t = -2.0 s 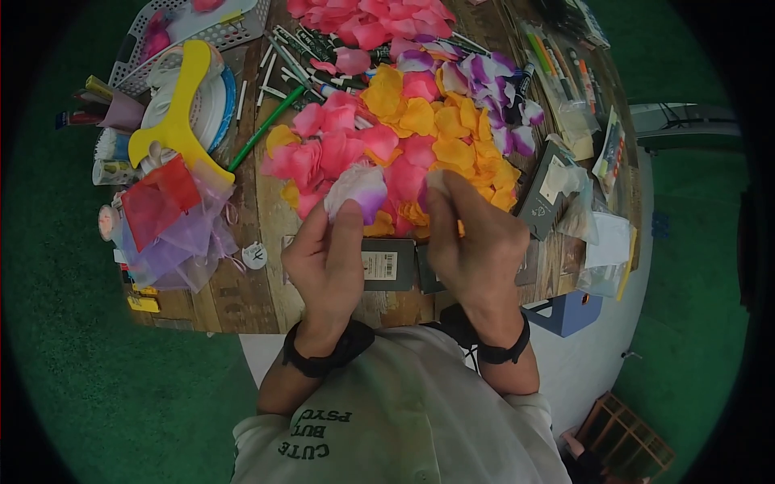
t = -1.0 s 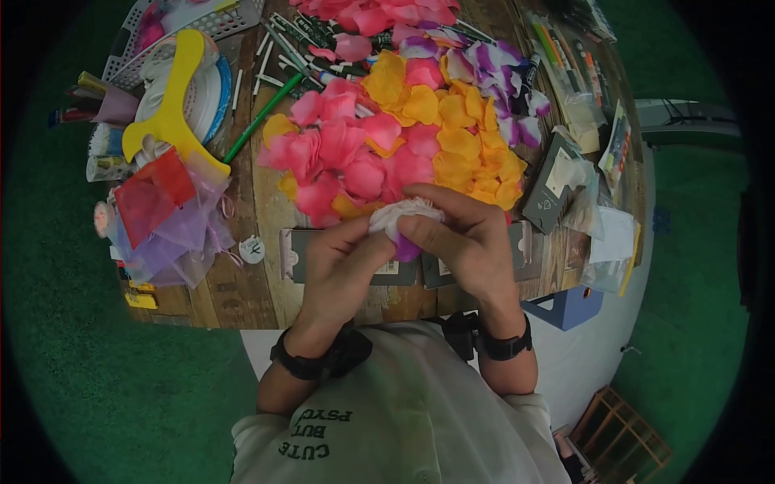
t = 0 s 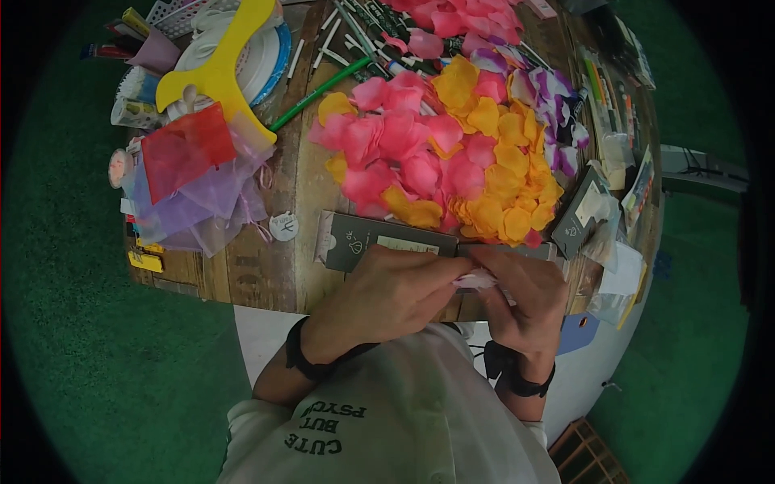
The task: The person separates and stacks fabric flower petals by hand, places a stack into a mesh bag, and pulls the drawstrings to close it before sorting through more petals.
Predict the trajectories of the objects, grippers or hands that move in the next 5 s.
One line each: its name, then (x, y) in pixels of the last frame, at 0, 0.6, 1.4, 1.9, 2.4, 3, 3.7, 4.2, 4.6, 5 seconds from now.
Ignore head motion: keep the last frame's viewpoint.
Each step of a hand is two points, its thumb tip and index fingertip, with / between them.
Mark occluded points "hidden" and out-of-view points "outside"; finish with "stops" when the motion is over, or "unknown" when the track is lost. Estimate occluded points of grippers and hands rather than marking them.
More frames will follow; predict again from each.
stack of purple and white fabric petals: (476, 282) (451, 326) (468, 300) (493, 237) (485, 211) (512, 246) (509, 255) (493, 255) (502, 269) (506, 292)
purple and white fabric petal: (554, 156) (554, 156) (554, 156) (554, 156) (558, 151) (541, 185) (508, 228) (504, 220) (523, 233) (537, 228)
left hand: (446, 280)/(463, 261) (438, 332)/(457, 303) (459, 305)/(476, 281) (483, 247)/(488, 230) (478, 214)/(477, 204) (499, 242)/(514, 218) (497, 250)/(501, 227) (487, 262)/(494, 246) (496, 283)/(502, 262) (495, 287)/(507, 255)
right hand: (487, 281)/(487, 258) (477, 336)/(473, 319) (494, 316)/(496, 289) (554, 231)/(562, 211) (566, 157)/(576, 144) (566, 199)/(559, 186) (555, 252)/(543, 206) (537, 255)/(526, 208) (553, 255)/(539, 224) (574, 238)/(555, 212)

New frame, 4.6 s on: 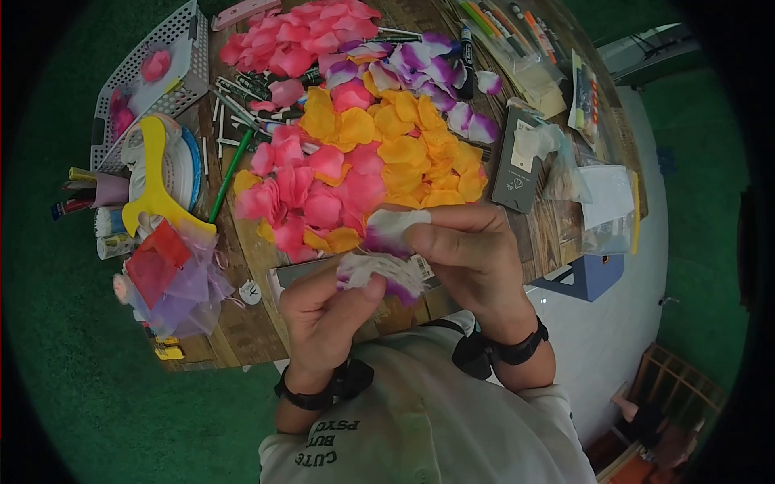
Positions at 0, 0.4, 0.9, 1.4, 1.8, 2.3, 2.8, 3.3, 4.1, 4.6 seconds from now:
stack of purple and white fabric petals: (383, 273) (398, 293) (372, 296) (377, 294) (344, 223) (351, 221) (365, 234) (360, 214) (359, 206) (361, 215)
purple and white fabric petal: (395, 229) (413, 215) (400, 266) (413, 279) (366, 276) (369, 254) hidden hidden hidden hidden
purple and white fabric petal: (460, 120) (460, 120) (460, 120) (460, 120) (460, 120) (460, 120) (460, 120) (457, 131) (450, 156) (380, 232)
left hand: (379, 289)/(383, 265) (383, 292)/(384, 258) (351, 297)/(380, 270) (355, 301)/(395, 282) (339, 241)/(345, 228) (345, 245)/(357, 231) (355, 246)/(368, 235) (345, 228)/(354, 223) (349, 218)/(359, 210) (359, 236)/(370, 231)
right hand: (422, 240)/(397, 216) (447, 209)/(416, 193) (427, 258)/(393, 202) (420, 270)/(388, 257) (385, 260)/(377, 231) (382, 243)/(372, 225) (388, 230)/(384, 191) (429, 138)/(437, 109) (466, 147)/(458, 122) (388, 215)/(387, 151)

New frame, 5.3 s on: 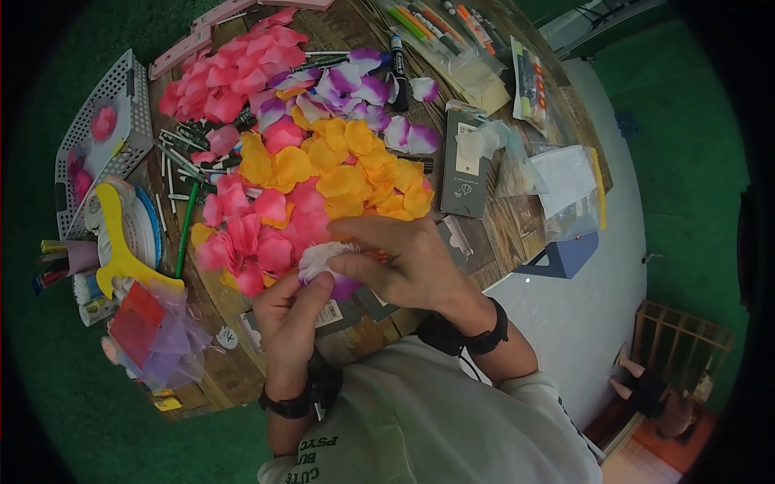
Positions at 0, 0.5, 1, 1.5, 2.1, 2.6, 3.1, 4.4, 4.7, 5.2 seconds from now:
stack of purple and white fabric petals: (329, 267) (331, 270) (332, 271) (328, 274) (317, 270) (311, 287) (332, 291) (282, 265) (288, 263) (308, 272)
purple and white fabric petal: (397, 133) (397, 133) (397, 133) (386, 137) (367, 145) (316, 231) (308, 267) (311, 322) (296, 282) hidden
left hand: (323, 279)/(328, 265) (319, 281)/(324, 267) (321, 283)/(327, 272) (318, 286)/(322, 269) (306, 284)/(311, 267) (302, 301)/(300, 276) (301, 302)/(298, 279) (276, 283)/(283, 266) (286, 287)/(293, 270) (294, 292)/(307, 283)
right hand: (350, 262)/(344, 228) (422, 151)/(423, 138) (429, 167)/(417, 149) (393, 145)/(399, 140) (378, 148)/(369, 139) (334, 231)/(334, 222) (321, 265)/(314, 258) (315, 311)/(300, 289) (312, 274)/(301, 255) (320, 279)/(312, 243)

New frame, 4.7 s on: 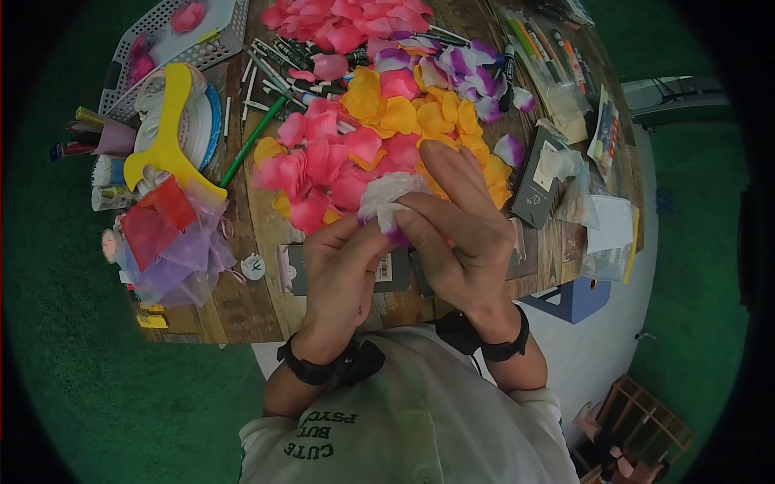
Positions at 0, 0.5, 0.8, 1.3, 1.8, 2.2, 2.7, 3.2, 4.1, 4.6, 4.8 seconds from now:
stack of purple and white fabric petals: (392, 197) (405, 215) (402, 235) (399, 273) (414, 270) (405, 263) (413, 266) (405, 256) (378, 214) (399, 226) (400, 234)
purple and white fabric petal: (389, 220) hidden hidden hidden (405, 242) (403, 235) (400, 225) (399, 221) (410, 284) (406, 254) hidden
left hand: (380, 221)/(392, 207) (386, 230)/(399, 226) (389, 254)/(397, 225) (383, 282)/(393, 250) (378, 275)/(399, 247) (380, 270)/(400, 240) (388, 281)/(402, 246) (382, 276)/(394, 234) (369, 226)/(381, 214) (385, 245)/(402, 239) (385, 250)/(400, 239)
right hand: (414, 217)/(413, 193) (415, 226)/(417, 188) (422, 249)/(422, 200) (437, 262)/(426, 221) (434, 247)/(418, 223) (435, 253)/(424, 227) (424, 220)/(412, 199) (421, 218)/(407, 198) (439, 270)/(425, 251) (416, 234)/(413, 184) (415, 235)/(407, 206)

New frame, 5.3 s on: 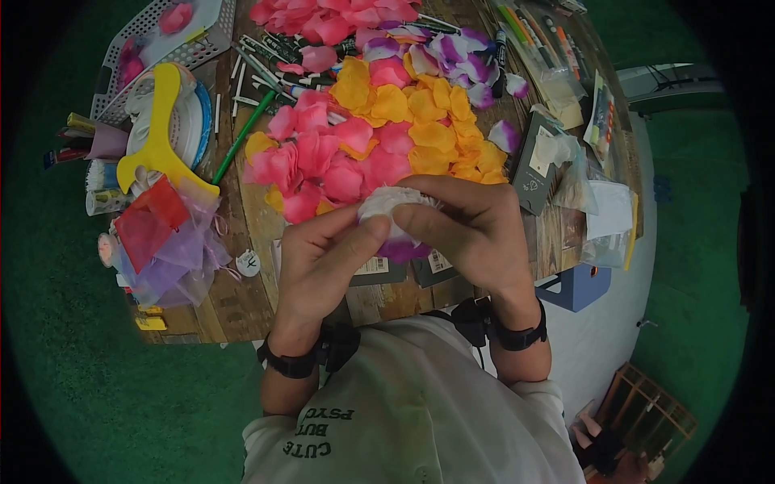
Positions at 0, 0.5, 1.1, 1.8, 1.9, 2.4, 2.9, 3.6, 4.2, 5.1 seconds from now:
stack of purple and white fabric petals: (397, 219) (385, 213) (390, 216) (395, 197) (398, 196) (395, 195) (412, 219) (396, 212) (383, 179) (409, 189)
purple and white fabric petal: (505, 136) (505, 136) (505, 136) (506, 134) (499, 135) (476, 151) (442, 174) (404, 181) (385, 214) hidden
left hand: (379, 226)/(384, 202) (372, 213)/(375, 197) (384, 220)/(377, 190) (384, 198)/(391, 197) (388, 202)/(394, 189) (385, 201)/(392, 186) (405, 221)/(417, 203) (388, 223)/(395, 202) (377, 198)/(387, 183) (391, 202)/(405, 194)
right hand: (409, 218)/(403, 193) (416, 211)/(408, 184) (412, 220)/(409, 191) (527, 157)/(523, 130) (523, 158)/(515, 128) (515, 150)/(508, 133) (463, 184)/(449, 143) (437, 187)/(415, 162) (418, 212)/(416, 188) (433, 191)/(435, 167)

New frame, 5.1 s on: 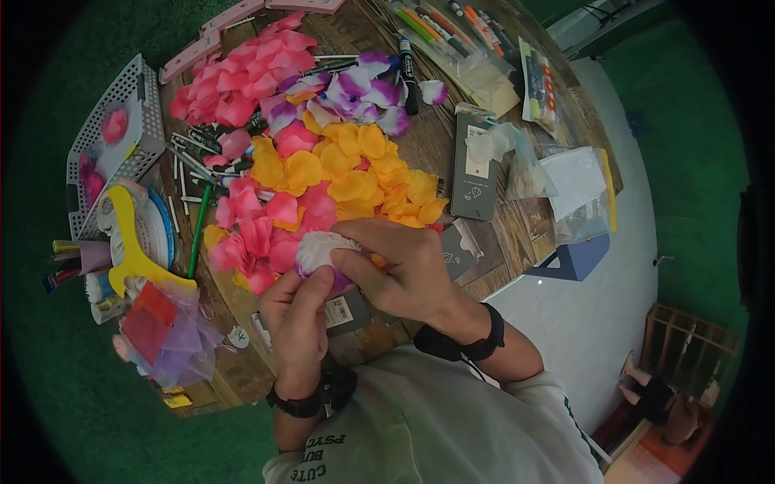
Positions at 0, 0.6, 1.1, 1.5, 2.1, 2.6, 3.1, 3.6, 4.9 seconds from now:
stack of purple and white fabric petals: (326, 258) (318, 253) (322, 258) (308, 242) (299, 268) (305, 267) (326, 274) (325, 260) (306, 250)
purple and white fabric petal: (395, 120) (395, 120) (390, 118) (336, 208) (326, 262) (321, 276) hidden hidden hidden
purple and white fabric petal: hidden hidden hidden hidden (381, 95) (381, 95) (381, 95) (381, 95) (380, 176)
left hand: (315, 273)/(327, 260) (301, 270)/(311, 259) (306, 275)/(315, 263) (300, 259)/(311, 250) (295, 284)/(308, 264) (301, 288)/(312, 265) (322, 297)/(329, 277) (314, 275)/(319, 256) (293, 261)/(298, 245)
right hand: (345, 254)/(342, 230) (416, 134)/(404, 111) (408, 127)/(401, 114) (358, 227)/(353, 201) (332, 265)/(328, 241) (324, 283)/(316, 257) (340, 274)/(333, 252) (336, 264)/(330, 238) (400, 177)/(400, 125)

